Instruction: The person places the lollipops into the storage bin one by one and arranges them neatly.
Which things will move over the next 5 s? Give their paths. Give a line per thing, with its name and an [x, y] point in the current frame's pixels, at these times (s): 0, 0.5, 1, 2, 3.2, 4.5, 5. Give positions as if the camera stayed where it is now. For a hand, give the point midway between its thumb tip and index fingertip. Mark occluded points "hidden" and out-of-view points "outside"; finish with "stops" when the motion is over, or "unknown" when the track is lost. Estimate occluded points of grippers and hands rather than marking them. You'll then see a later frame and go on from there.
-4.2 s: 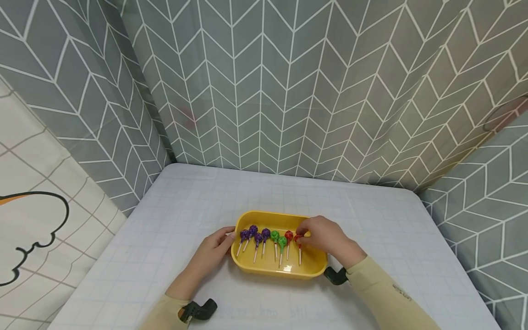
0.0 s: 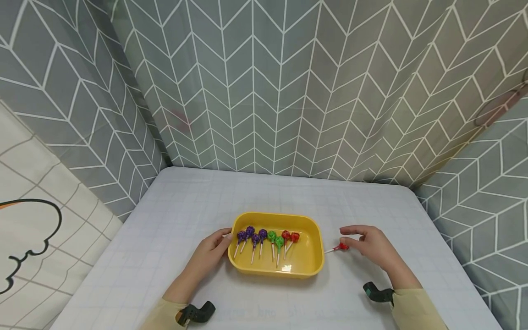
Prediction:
red lollipop with white stick: [341, 247] [341, 247] [341, 246] [341, 245] [345, 235] [334, 223] [327, 220]
right hand: [340, 238] [344, 243] [342, 246] [340, 245] [346, 232] [335, 220] [328, 219]

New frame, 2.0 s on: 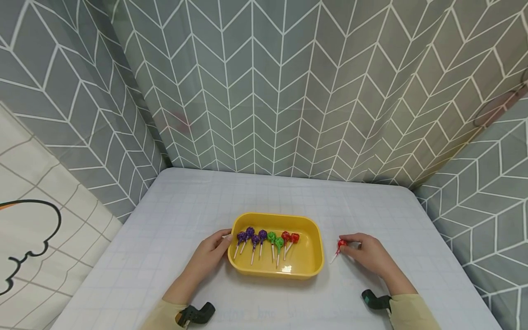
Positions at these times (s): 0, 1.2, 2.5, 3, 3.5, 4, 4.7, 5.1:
red lollipop with white stick: [341, 246] [345, 235] [334, 223] [327, 220] [319, 221] [312, 224] [308, 229] [306, 232]
right hand: [340, 245] [346, 233] [335, 221] [328, 219] [319, 221] [311, 223] [307, 228] [305, 232]

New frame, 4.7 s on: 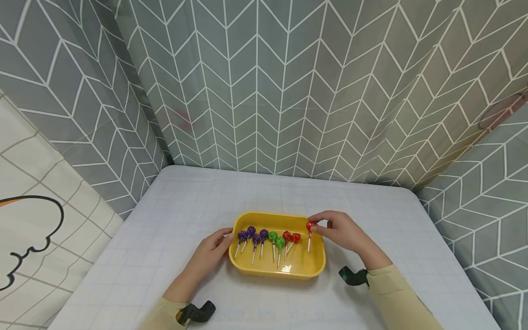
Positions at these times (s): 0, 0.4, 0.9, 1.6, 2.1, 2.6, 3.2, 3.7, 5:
red lollipop with white stick: [310, 229] [308, 232] [306, 237] [305, 240] [305, 242] stops
right hand: [309, 228] [307, 232] [305, 236] [303, 239] stops

